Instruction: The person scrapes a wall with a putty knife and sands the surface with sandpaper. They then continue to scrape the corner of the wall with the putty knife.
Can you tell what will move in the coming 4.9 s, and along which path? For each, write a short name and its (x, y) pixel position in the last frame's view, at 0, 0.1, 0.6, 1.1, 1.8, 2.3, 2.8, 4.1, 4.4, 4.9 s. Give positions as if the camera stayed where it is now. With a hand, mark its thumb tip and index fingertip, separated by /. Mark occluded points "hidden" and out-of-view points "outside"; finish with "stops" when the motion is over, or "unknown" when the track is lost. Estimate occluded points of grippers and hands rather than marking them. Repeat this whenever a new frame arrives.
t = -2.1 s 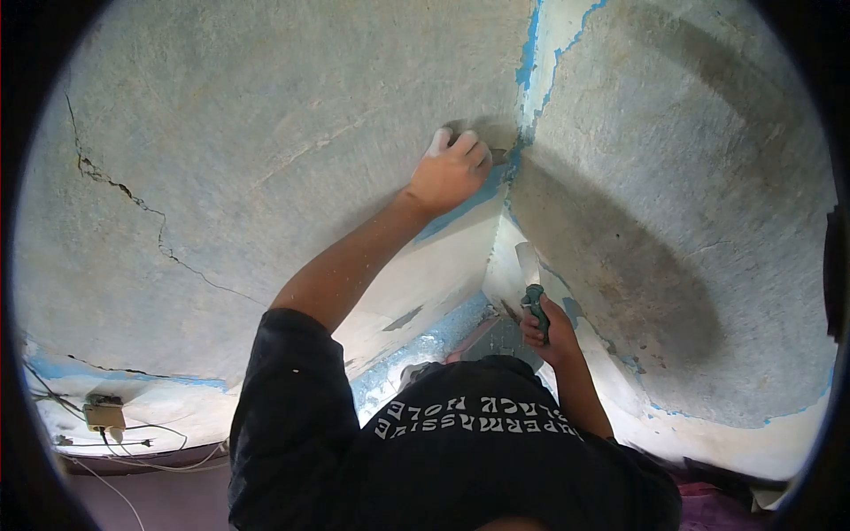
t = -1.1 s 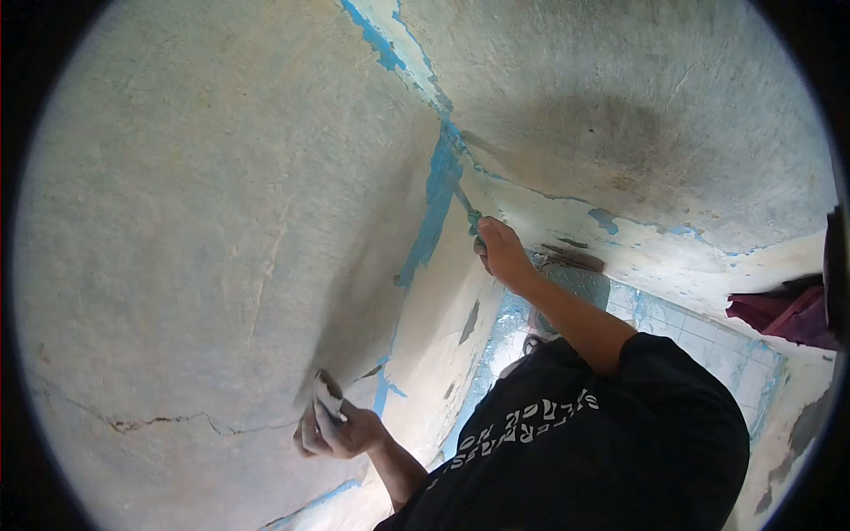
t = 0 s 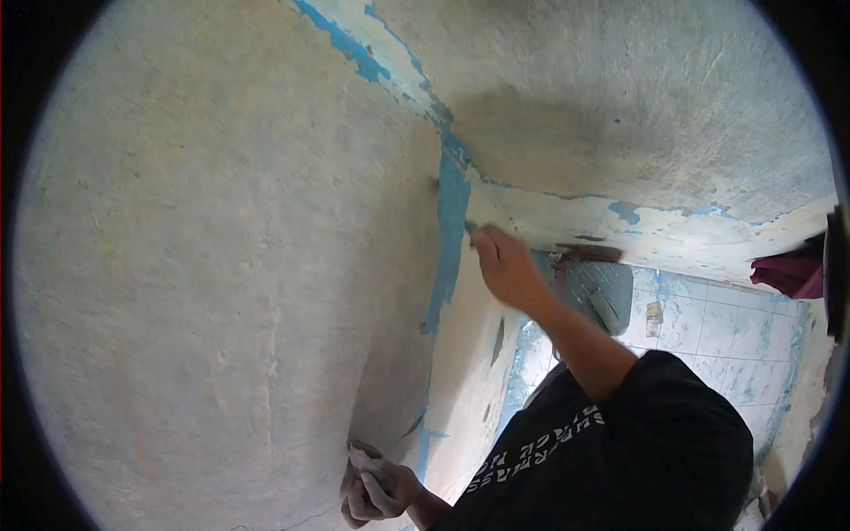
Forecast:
green-handled putty knife: (469, 224) (469, 236) (473, 236) (476, 221) (472, 228) (475, 228) (472, 200) (473, 216) (475, 204) (473, 216)
right hand: (477, 234)/(482, 246) (478, 236)/(483, 249) (483, 241)/(489, 255) (486, 230)/(492, 245) (479, 234)/(485, 249) (485, 228)/(492, 241) (480, 205)/(486, 222) (481, 219)/(485, 231) stops

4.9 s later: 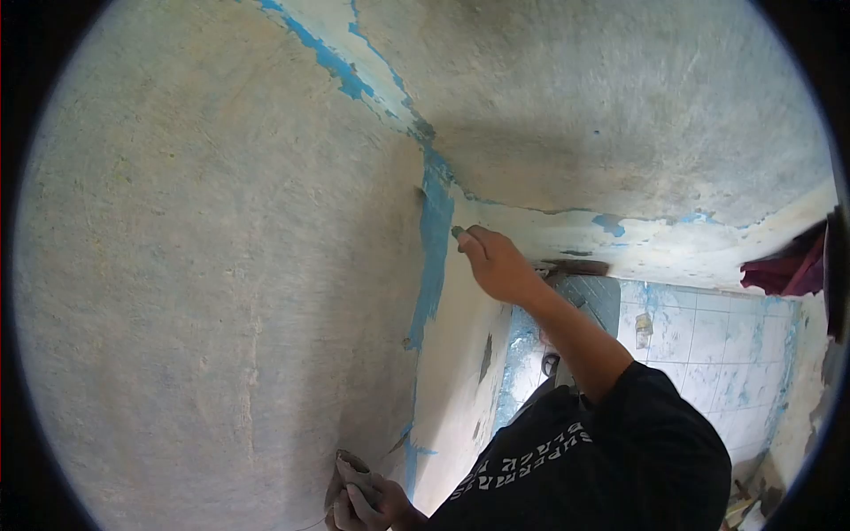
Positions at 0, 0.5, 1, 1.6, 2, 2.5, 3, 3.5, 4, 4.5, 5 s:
green-handled putty knife: (456, 231) (459, 229) (467, 225) (457, 226) (461, 208) (456, 223) (459, 224) (458, 216) (458, 218) (459, 195) (463, 196)
right hand: (463, 232)/(467, 247) (471, 225)/(475, 235) (477, 232)/(480, 240) (466, 232)/(462, 228) (464, 212)/(461, 211) (462, 219)/(463, 217) (467, 233)/(464, 232) (467, 224)/(464, 223) (466, 232)/(466, 232) (462, 211)/(464, 213) (468, 210)/(469, 207)

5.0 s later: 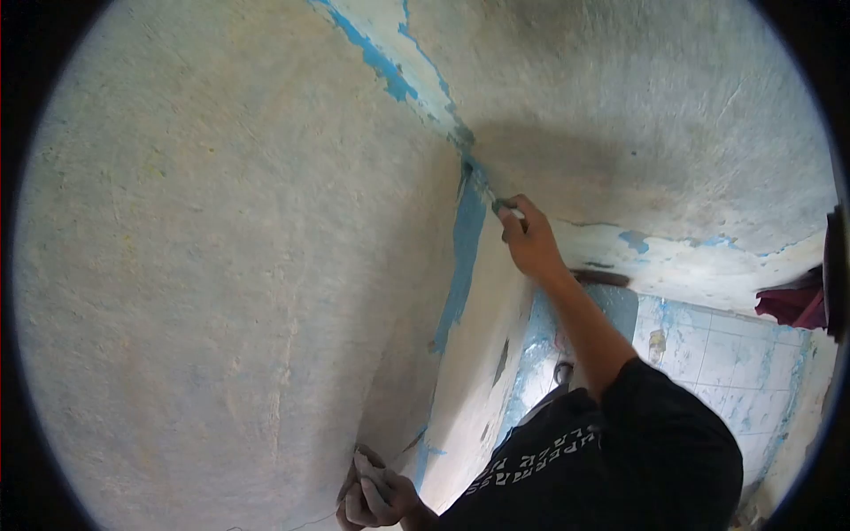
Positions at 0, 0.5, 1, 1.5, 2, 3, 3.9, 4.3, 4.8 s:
green-handled putty knife: (498, 204) (491, 207) (496, 216) (493, 220) (492, 229) (494, 207) (486, 244) (488, 212) (483, 252)
right hand: (502, 219)/(503, 215) (495, 216)/(493, 215) (502, 224)/(499, 224) (499, 221)/(499, 218) (498, 226)/(496, 223) (497, 218)/(499, 216) (486, 253)/(489, 251) (493, 219)/(493, 218) (485, 263)/(487, 262)

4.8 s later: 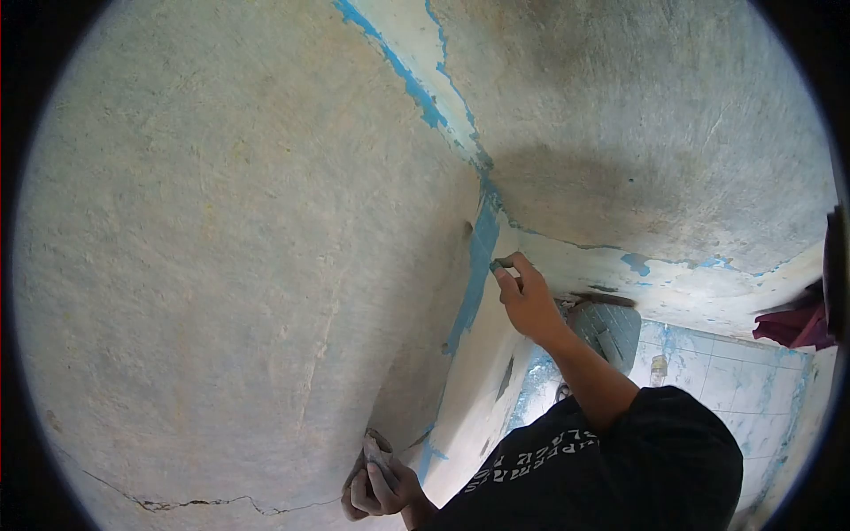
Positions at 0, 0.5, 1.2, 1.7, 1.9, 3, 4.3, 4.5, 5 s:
green-handled putty knife: (495, 264) (509, 233) (498, 257) (506, 237) (508, 233) (503, 247) (502, 233) (505, 219) (505, 231)
right hand: (497, 273)/(499, 273) (511, 240)/(513, 244) (500, 265)/(501, 262) (507, 244)/(510, 243) (511, 244)/(512, 242) (507, 254)/(505, 253) (504, 242)/(507, 240) (505, 233)/(508, 232) (506, 234)/(507, 233)

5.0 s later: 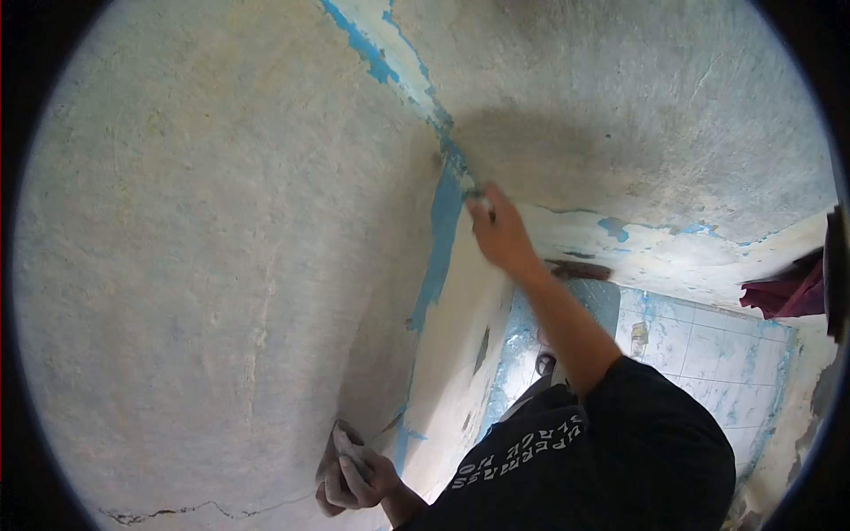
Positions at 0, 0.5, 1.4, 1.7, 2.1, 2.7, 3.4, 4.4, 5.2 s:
green-handled putty knife: (469, 194) (463, 223) (460, 234) (465, 221) (462, 254) (465, 269) (456, 276) (467, 225) (463, 264)
right hand: (470, 197)/(472, 197) (465, 232)/(468, 229) (462, 242)/(463, 240) (465, 241)/(470, 239) (467, 253)/(470, 250) (470, 278)/(469, 276) (459, 283)/(462, 276) (468, 245)/(471, 241) (467, 272)/(467, 265)

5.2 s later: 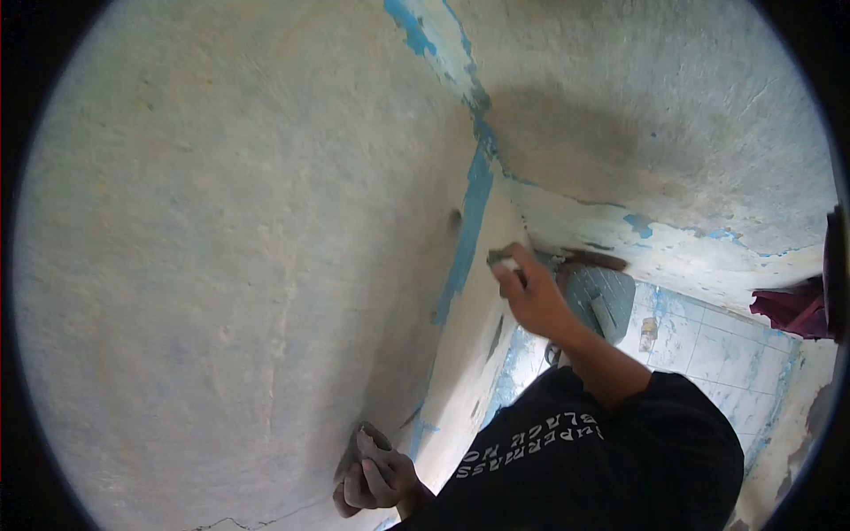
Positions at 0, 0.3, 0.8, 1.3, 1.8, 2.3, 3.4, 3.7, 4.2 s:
green-handled putty knife: (494, 256) (495, 256) (494, 245) (504, 200) (505, 207) (500, 230) (504, 211) stops
left hand: (358, 447)/(356, 449) (365, 457)/(361, 461) (368, 456)/(362, 462) (367, 463)/(366, 464) (363, 457)/(361, 460) (359, 453)/(354, 456) (370, 441)/(353, 454) (367, 444)/(352, 458) (361, 455)/(356, 459)
right hand: (498, 265)/(498, 257) (498, 258)/(498, 255) (498, 247)/(500, 242) (505, 211)/(507, 209) (504, 208)/(505, 207) (502, 241)/(500, 238) (506, 212)/(507, 211) (504, 227)/(505, 224) (512, 226)/(510, 227)

